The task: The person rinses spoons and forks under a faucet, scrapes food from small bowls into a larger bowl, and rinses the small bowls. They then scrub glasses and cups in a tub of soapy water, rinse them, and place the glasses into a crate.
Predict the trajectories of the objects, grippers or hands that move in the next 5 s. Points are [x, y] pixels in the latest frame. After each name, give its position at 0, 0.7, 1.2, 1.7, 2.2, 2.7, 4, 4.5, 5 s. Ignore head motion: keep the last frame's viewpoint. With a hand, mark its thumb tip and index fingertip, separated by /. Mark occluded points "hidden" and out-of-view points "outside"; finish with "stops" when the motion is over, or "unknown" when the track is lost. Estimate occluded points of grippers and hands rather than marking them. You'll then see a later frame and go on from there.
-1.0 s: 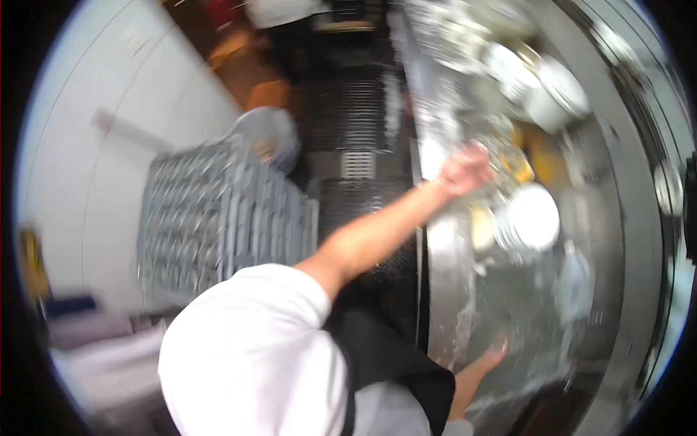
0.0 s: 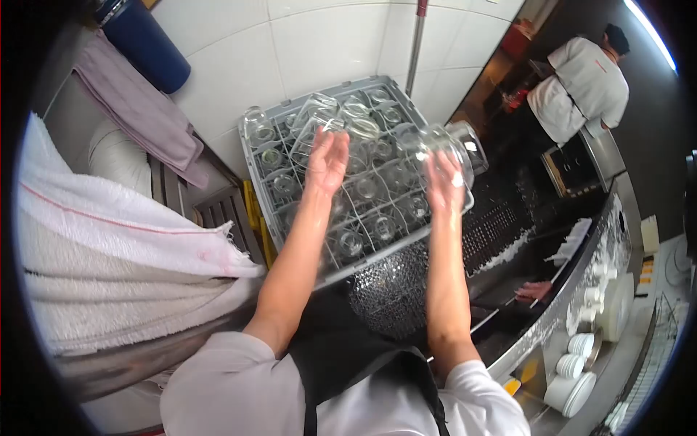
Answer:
clear drinking glass: [318, 118] [295, 104] [321, 131] [317, 167] [320, 168] [320, 168] hidden hidden hidden
clear drinking glass: [310, 147] [284, 121] [291, 128] [283, 160] [279, 177] [294, 195] hidden hidden hidden
clear drinking glass: [417, 144] [355, 108] [357, 122] [351, 146] [347, 156] [347, 156] hidden hidden hidden
clear drinking glass: [453, 156] [374, 120] [368, 149] [381, 171] [379, 180] [391, 174] hidden hidden hidden
left hand: [328, 138]/[325, 133] [300, 113]/[291, 112] [304, 133]/[289, 131] [296, 163]/[281, 156] [287, 183]/[280, 175] [280, 206]/[278, 182] [494, 345]/[497, 344] [542, 365]/[541, 364] [598, 315]/[600, 303]
right hand: [443, 160]/[452, 155] [373, 105]/[375, 99] [376, 134]/[376, 127] [380, 157]/[372, 150] [391, 170]/[376, 146] [401, 176]/[393, 151] [526, 320]/[530, 314] outside outside

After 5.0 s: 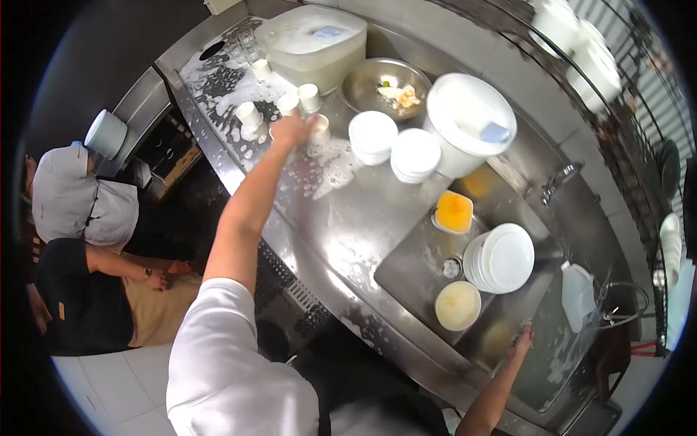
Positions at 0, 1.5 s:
left hand: [316, 122]/[297, 118] [265, 136]/[268, 119]
right hand: [529, 325]/[527, 322] [296, 145]/[303, 129]

